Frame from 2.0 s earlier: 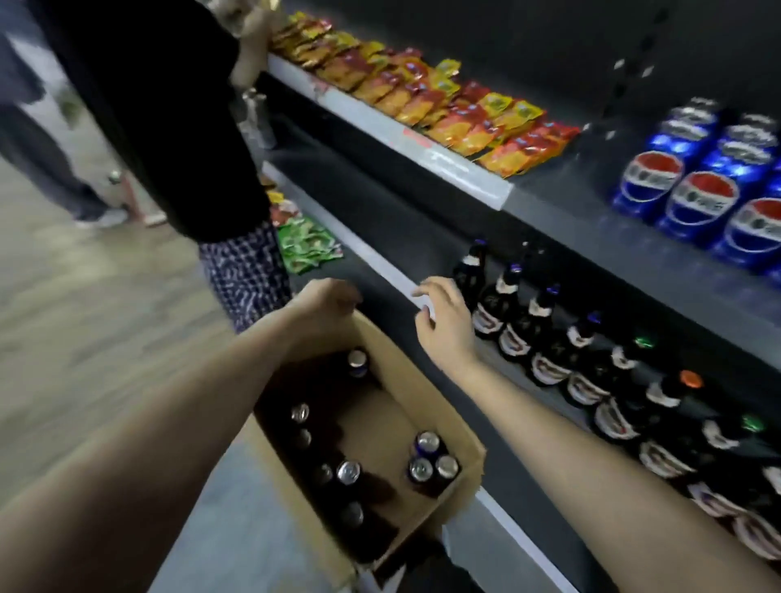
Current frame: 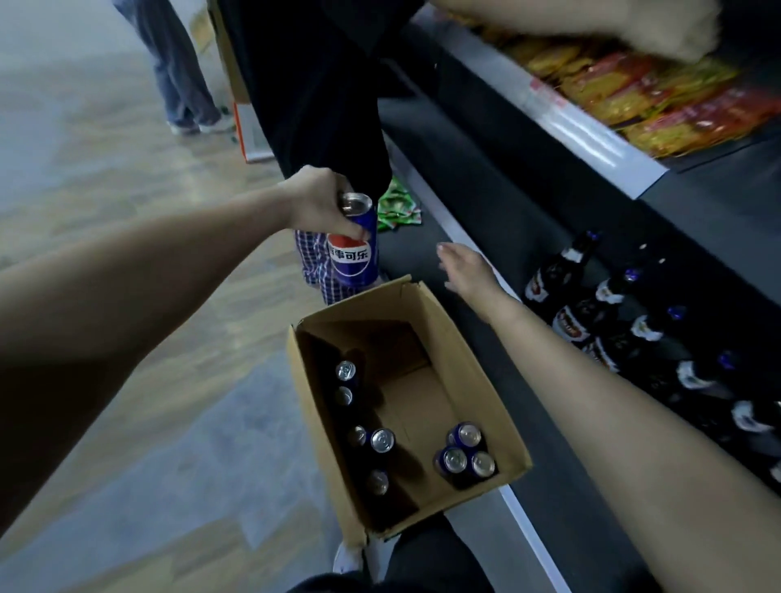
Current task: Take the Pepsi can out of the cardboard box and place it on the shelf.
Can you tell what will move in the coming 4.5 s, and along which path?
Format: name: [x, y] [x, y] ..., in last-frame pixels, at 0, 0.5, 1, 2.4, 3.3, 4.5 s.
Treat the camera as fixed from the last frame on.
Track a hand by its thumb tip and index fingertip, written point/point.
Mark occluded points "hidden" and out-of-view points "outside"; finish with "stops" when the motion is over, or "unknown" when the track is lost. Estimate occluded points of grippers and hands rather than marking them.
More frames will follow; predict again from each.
blue Pepsi can: [353, 242] [404, 180] outside outside stops
blue Pepsi can: [382, 443] [382, 443] [382, 443] [382, 443] [382, 443] [386, 225]
left hand: [369, 243]/[350, 222] [437, 134]/[398, 140] outside outside [367, 417]/[368, 399] [399, 214]/[403, 172]
right hand: [438, 247]/[432, 248] [394, 219]/[394, 192] outside outside [389, 391]/[388, 377] [410, 279]/[440, 230]

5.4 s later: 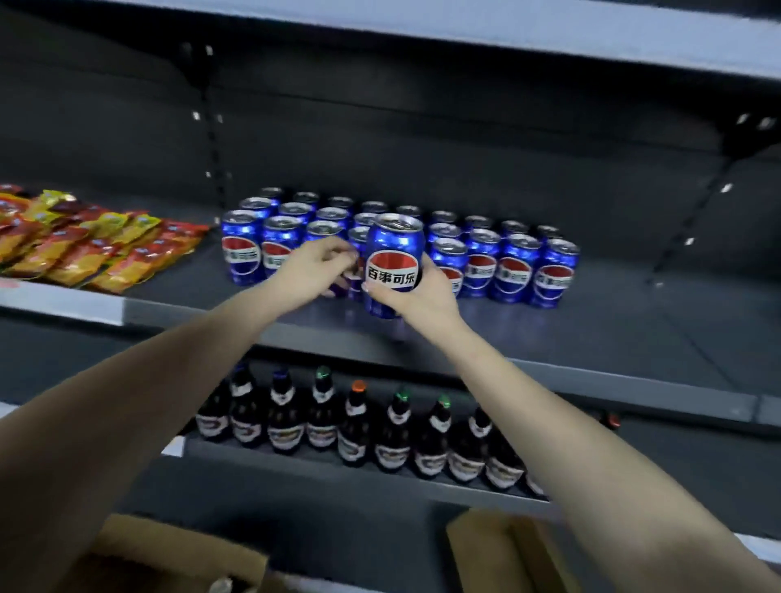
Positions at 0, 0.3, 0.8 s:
blue Pepsi can: [393, 265] [506, 269] [484, 282]
left hand: [353, 253]/[358, 255] [444, 298]/[447, 301] [444, 295]/[453, 299]
right hand: [364, 287]/[392, 262] [477, 283]/[502, 267] [464, 304]/[486, 277]

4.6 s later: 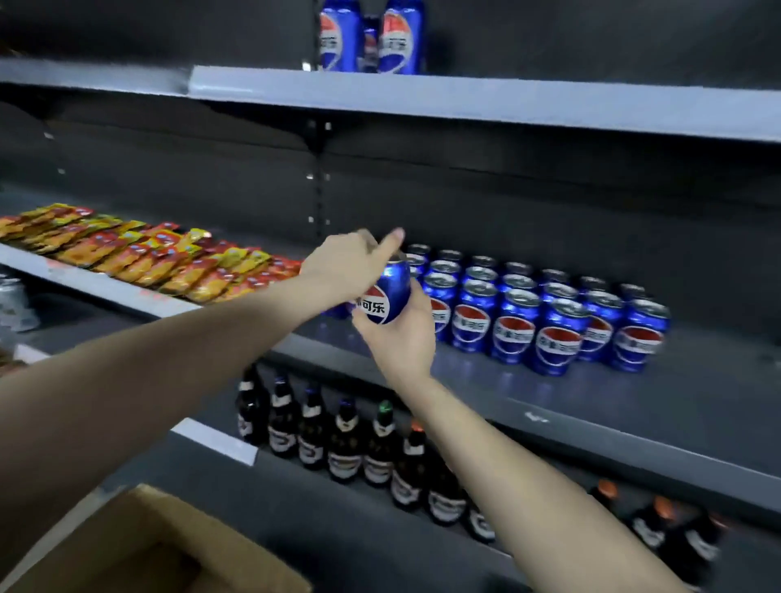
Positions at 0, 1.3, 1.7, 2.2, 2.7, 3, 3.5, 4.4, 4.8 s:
blue Pepsi can: [383, 290] [608, 350] stops
blue Pepsi can: outside outside outside outside outside outside outside outside [389, 373]
left hand: [400, 226]/[376, 259] [611, 431]/[609, 400] [460, 413]/[463, 393] outside/[97, 554] outside outside outside [9, 330]/outside [334, 339]/[342, 337]
right hand: [353, 306]/[401, 277] [599, 371]/[621, 343] [453, 331]/[465, 303] [140, 491]/[146, 466] outside outside [185, 563]/[165, 567] outside [358, 378]/[403, 345]

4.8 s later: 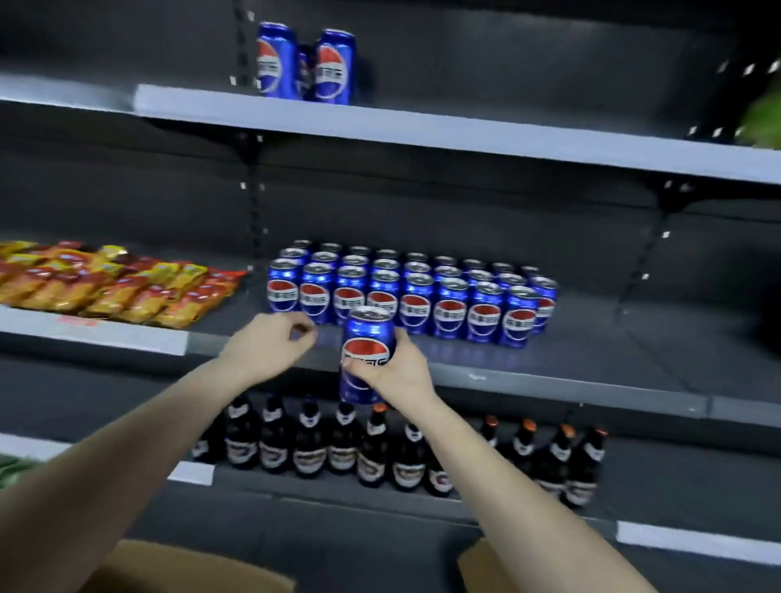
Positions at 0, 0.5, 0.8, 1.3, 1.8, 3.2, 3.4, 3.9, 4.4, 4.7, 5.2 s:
blue Pepsi can: [366, 355] [559, 315] [563, 323] [548, 319] stops
blue Pepsi can: outside outside outside outside outside outside outside outside [222, 339] [295, 303] [282, 303]
left hand: [311, 334]/[315, 332] [509, 342]/[509, 337] [519, 349]/[518, 342] [489, 343]/[493, 338] [200, 435]/[212, 422] outside outside outside [237, 317]/[216, 273] [278, 345]/[247, 309] [270, 391]/[239, 346]
right hand: [342, 362]/[373, 331] [541, 321]/[561, 300] [548, 329]/[564, 309] [532, 297]/[561, 269] [234, 413]/[229, 388] outside outside outside [200, 363]/[239, 320] [274, 321]/[311, 293] [262, 324]/[297, 299]

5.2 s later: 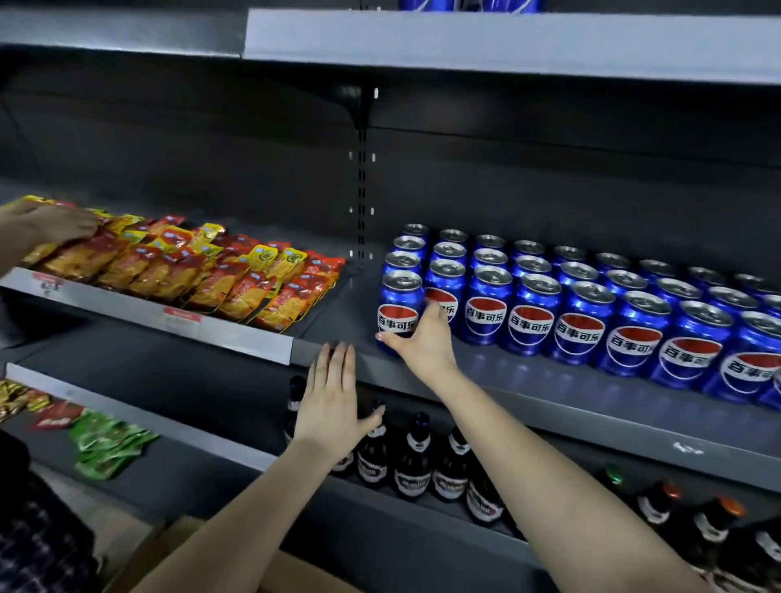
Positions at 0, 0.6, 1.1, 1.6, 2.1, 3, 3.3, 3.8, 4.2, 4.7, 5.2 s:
blue Pepsi can: outside outside outside outside outside [238, 394] [440, 322] [452, 327] [442, 324] stops
left hand: [381, 421]/[345, 359] [282, 524]/[253, 468] outside outside outside [254, 373]/[225, 346] [409, 293]/[380, 281] [413, 347]/[366, 308] [399, 342]/[357, 306] outside/[255, 578] outside
right hand: [375, 338]/[416, 305] [264, 452]/[283, 413] outside outside outside [202, 427]/[237, 360] [413, 342]/[446, 299] [433, 349]/[458, 313] [425, 342]/[467, 311] [335, 555]/[326, 547] [338, 586]/[320, 581]

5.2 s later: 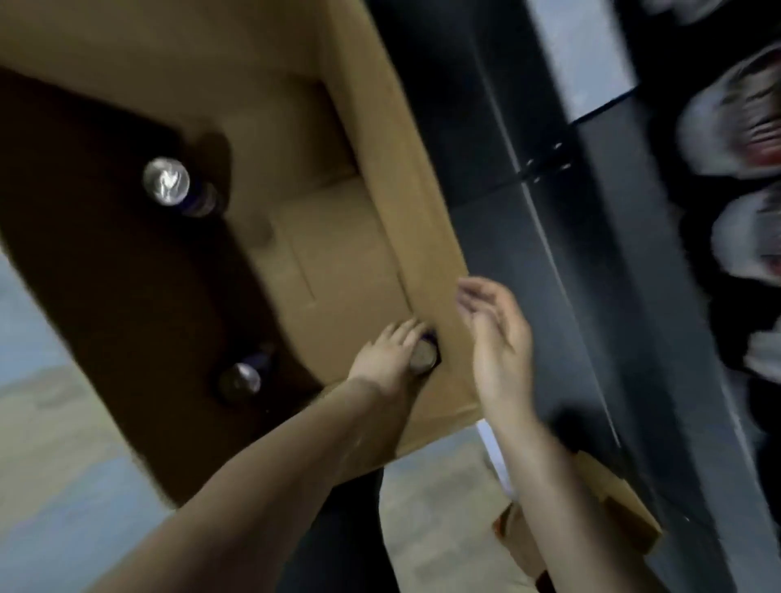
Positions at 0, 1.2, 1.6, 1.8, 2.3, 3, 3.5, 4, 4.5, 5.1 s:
blue Pepsi can: [245, 377] [245, 377] [245, 377] [245, 377] [245, 377] [245, 377] [245, 377] [234, 375] [115, 275] hidden

